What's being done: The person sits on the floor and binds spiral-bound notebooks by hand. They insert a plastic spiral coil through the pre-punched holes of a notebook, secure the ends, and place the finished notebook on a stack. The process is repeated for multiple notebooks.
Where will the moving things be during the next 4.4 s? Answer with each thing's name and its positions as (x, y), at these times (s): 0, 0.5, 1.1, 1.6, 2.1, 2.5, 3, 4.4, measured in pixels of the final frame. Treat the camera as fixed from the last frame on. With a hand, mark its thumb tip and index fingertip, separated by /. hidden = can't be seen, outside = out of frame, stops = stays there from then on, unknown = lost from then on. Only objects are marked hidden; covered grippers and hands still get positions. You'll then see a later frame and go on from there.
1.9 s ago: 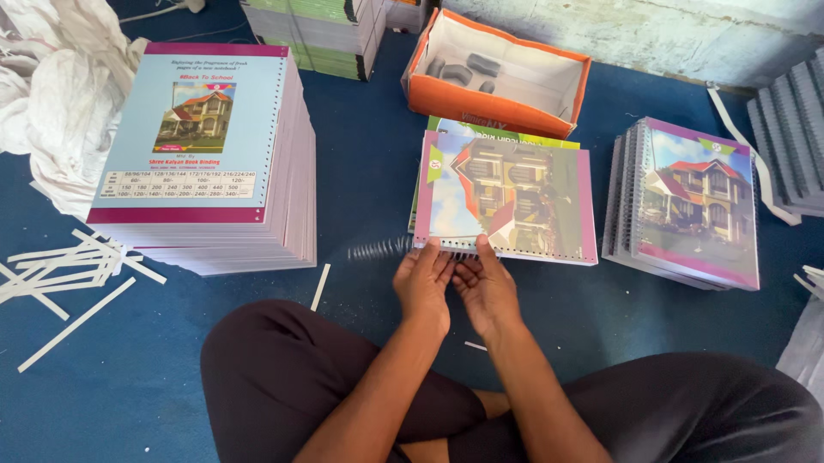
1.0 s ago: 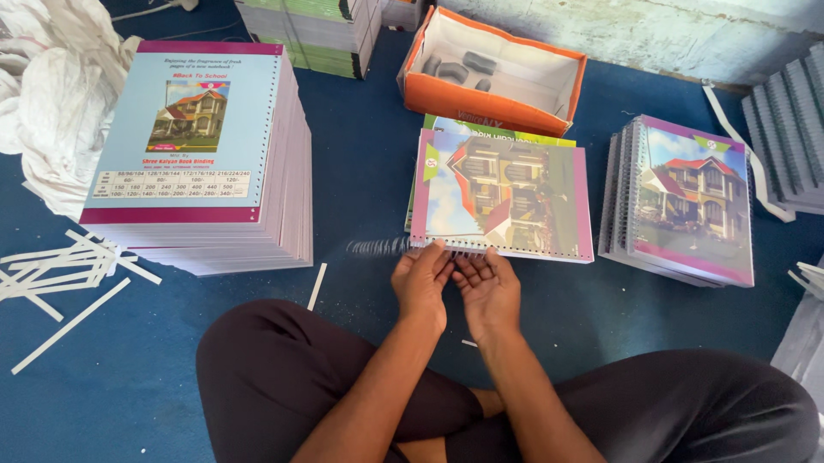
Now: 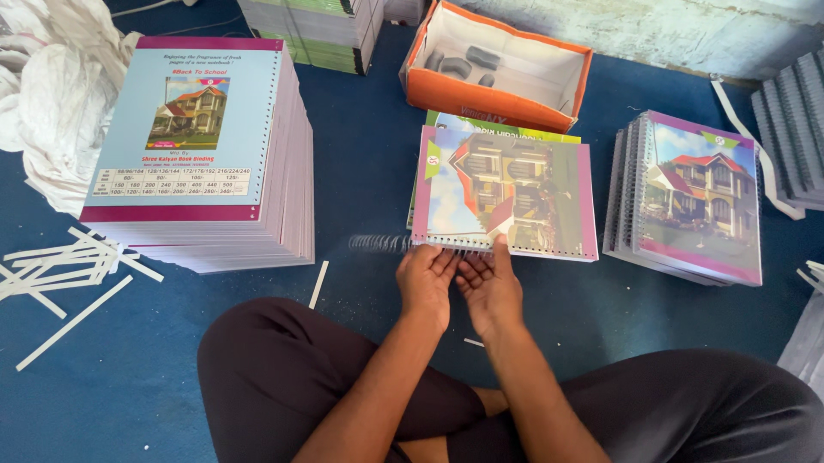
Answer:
right hand: (505, 239)/(480, 252) (496, 241)/(486, 251) (486, 246)/(489, 249) (513, 250)/(489, 249) (514, 242)/(493, 243) (514, 236)/(486, 244) (494, 245)/(490, 244) (516, 245)/(492, 254)

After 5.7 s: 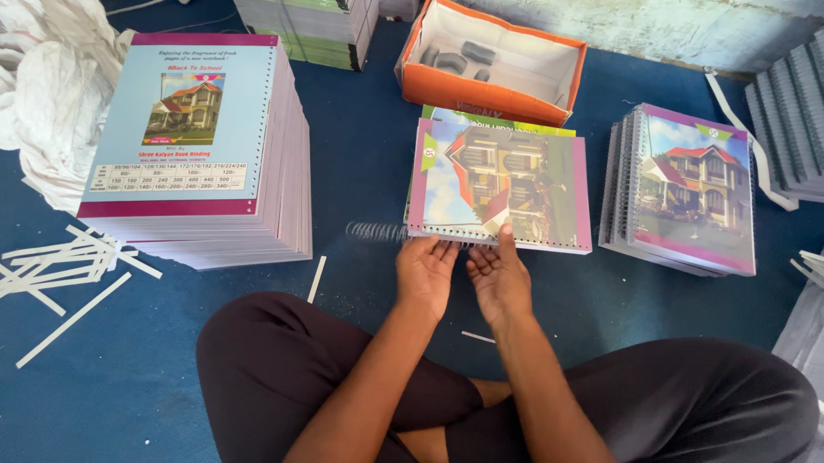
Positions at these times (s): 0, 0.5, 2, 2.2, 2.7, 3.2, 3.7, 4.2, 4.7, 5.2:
left hand: (432, 234)/(433, 220) (433, 223)/(434, 227) (422, 221)/(421, 223) (418, 215)/(419, 218) (418, 209)/(420, 223) (433, 225)/(427, 221) (421, 220)/(423, 217) (423, 214)/(427, 226) (422, 215)/(422, 232) (417, 223)/(424, 219)
right hand: (509, 228)/(487, 239) (497, 239)/(491, 235) (517, 239)/(495, 232) (512, 236)/(491, 230) (514, 233)/(498, 227) (519, 224)/(491, 238) (495, 231)/(489, 240) (483, 239)/(485, 233) (502, 228)/(480, 232) (519, 231)/(494, 235)

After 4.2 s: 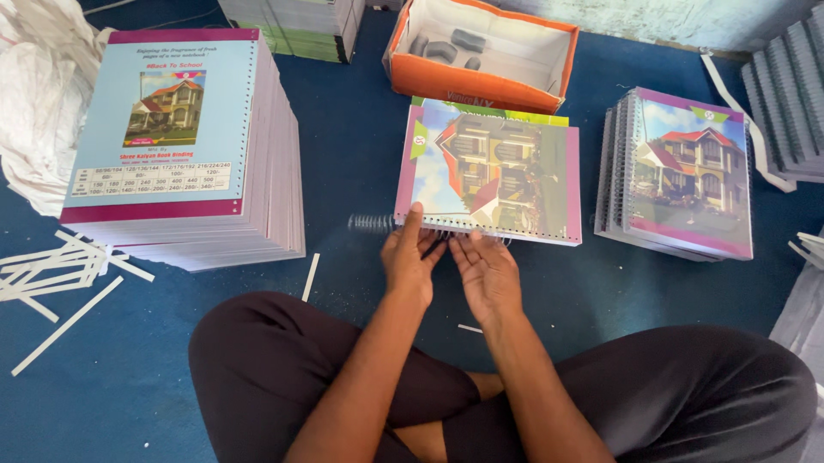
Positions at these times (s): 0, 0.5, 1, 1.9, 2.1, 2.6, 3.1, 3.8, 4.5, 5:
left hand: (416, 210)/(421, 221) (415, 211)/(415, 227) (410, 219)/(418, 214) (421, 219)/(417, 212) (429, 218)/(423, 221) (419, 221)/(422, 211) (422, 212)/(423, 215) (410, 212)/(419, 216) (421, 208)/(423, 221) (443, 214)/(440, 224)
right hand: (477, 233)/(479, 227) (496, 221)/(474, 226) (513, 224)/(488, 229) (498, 221)/(488, 233) (506, 220)/(483, 224) (491, 221)/(485, 232) (483, 228)/(478, 226) (517, 224)/(494, 226) (499, 231)/(498, 223) (511, 224)/(492, 218)

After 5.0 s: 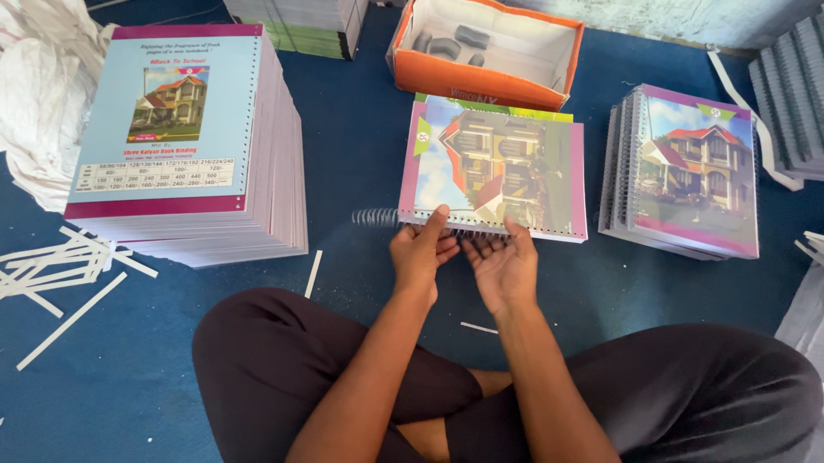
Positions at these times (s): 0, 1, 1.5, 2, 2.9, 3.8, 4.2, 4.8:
left hand: (444, 211)/(441, 222) (410, 214)/(420, 211) (418, 206)/(424, 225) (438, 211)/(429, 220) (428, 223)/(431, 217) (454, 216)/(444, 224) (423, 217)/(427, 213) (448, 219)/(440, 217)
right hand: (512, 221)/(493, 215) (497, 225)/(492, 232) (507, 216)/(489, 223) (504, 222)/(489, 214) (530, 224)/(508, 227) (502, 234)/(502, 217) (504, 216)/(493, 232) (501, 217)/(491, 230)

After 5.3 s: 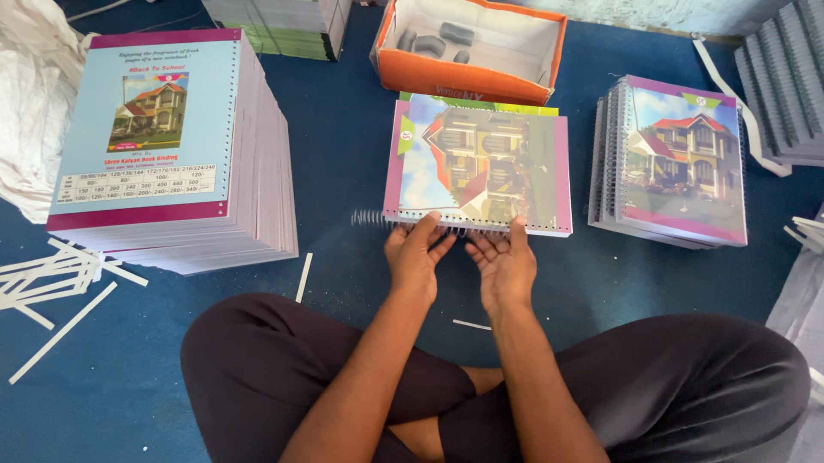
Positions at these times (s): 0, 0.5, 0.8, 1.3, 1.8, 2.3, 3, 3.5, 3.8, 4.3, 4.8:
left hand: (434, 214)/(427, 214) (422, 211)/(416, 211) (411, 205)/(415, 211) (420, 203)/(419, 222) (426, 211)/(420, 223) (413, 209)/(415, 204) (412, 203)/(420, 216) (425, 208)/(422, 218) (405, 210)/(410, 206) (417, 207)/(419, 209) (428, 208)/(434, 212)
right hand: (523, 218)/(493, 219) (527, 213)/(508, 207) (498, 224)/(497, 217) (494, 225)/(499, 210) (513, 213)/(489, 218) (493, 217)/(490, 224) (533, 221)/(499, 228) (524, 229)/(513, 223) (525, 212)/(506, 228) (500, 222)/(499, 220) (499, 221)/(499, 216)

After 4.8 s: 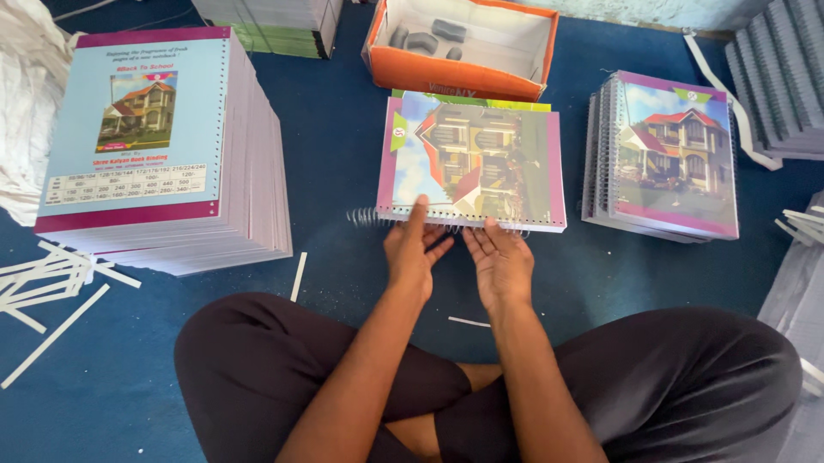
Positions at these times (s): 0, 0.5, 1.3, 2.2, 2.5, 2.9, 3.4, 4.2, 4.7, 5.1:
left hand: (422, 206)/(429, 211) (407, 201)/(408, 221) (408, 203)/(414, 221) (410, 217)/(411, 214) (411, 204)/(414, 220) (428, 216)/(426, 215) (409, 211)/(416, 212) (431, 212)/(424, 216) (418, 209)/(417, 209) (404, 213)/(411, 209)
right hand: (493, 219)/(493, 214) (484, 226)/(486, 216) (527, 225)/(497, 220) (534, 215)/(501, 221) (501, 224)/(503, 209) (518, 211)/(491, 218) (498, 209)/(480, 222) (495, 214)/(483, 216) (510, 210)/(488, 216) (540, 221)/(509, 220)

